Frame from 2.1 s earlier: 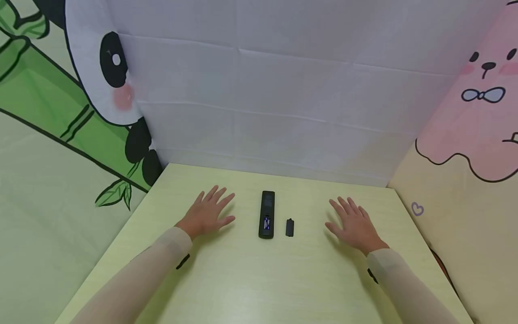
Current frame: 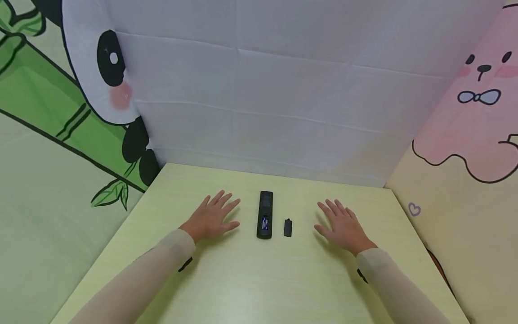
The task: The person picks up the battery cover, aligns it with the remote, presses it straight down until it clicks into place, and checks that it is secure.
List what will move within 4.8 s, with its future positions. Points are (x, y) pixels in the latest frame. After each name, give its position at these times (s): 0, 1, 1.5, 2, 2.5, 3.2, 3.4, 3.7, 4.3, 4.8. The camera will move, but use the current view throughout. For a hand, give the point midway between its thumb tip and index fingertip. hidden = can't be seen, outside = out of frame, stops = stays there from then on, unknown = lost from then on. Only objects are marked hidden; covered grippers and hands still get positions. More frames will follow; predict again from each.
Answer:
left hand: (232, 211) (236, 215) (238, 221) (240, 223) (244, 224) (246, 224) (248, 223) (250, 222) (253, 223) (254, 223)
right hand: (309, 213) (304, 216) (303, 221) (300, 222) (298, 222) (296, 223) (295, 223) (294, 224) (288, 225) (287, 224)

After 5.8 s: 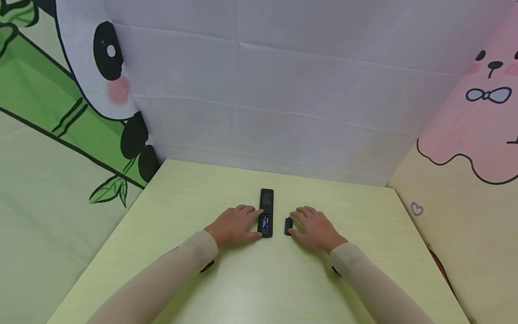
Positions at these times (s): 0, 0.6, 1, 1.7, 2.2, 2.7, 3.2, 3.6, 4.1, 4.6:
right hand: (283, 222) (282, 218) (281, 219) (283, 218) (283, 219) (283, 219) (282, 217) (280, 217) (277, 215) (273, 215)

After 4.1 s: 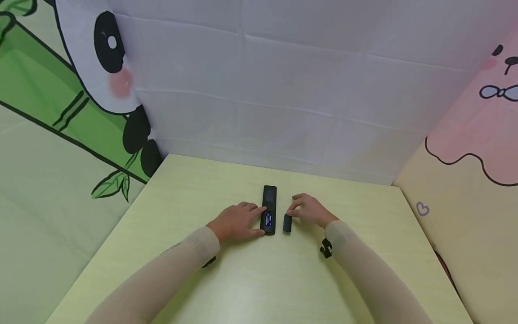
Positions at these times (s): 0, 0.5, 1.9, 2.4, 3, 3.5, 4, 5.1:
small black battery cover: (287, 223) (283, 222) (279, 219) (276, 219) (273, 218) stops
right hand: (280, 213) (276, 212) (272, 210) (270, 209) (267, 208) (266, 207) stops

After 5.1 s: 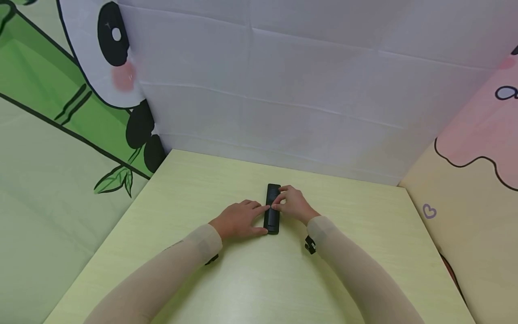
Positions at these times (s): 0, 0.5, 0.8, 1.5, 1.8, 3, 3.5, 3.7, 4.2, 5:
right hand: (266, 206) (266, 207) (266, 208) (265, 208) (266, 208) (265, 207) (265, 208) (266, 208) (269, 197) (271, 197)

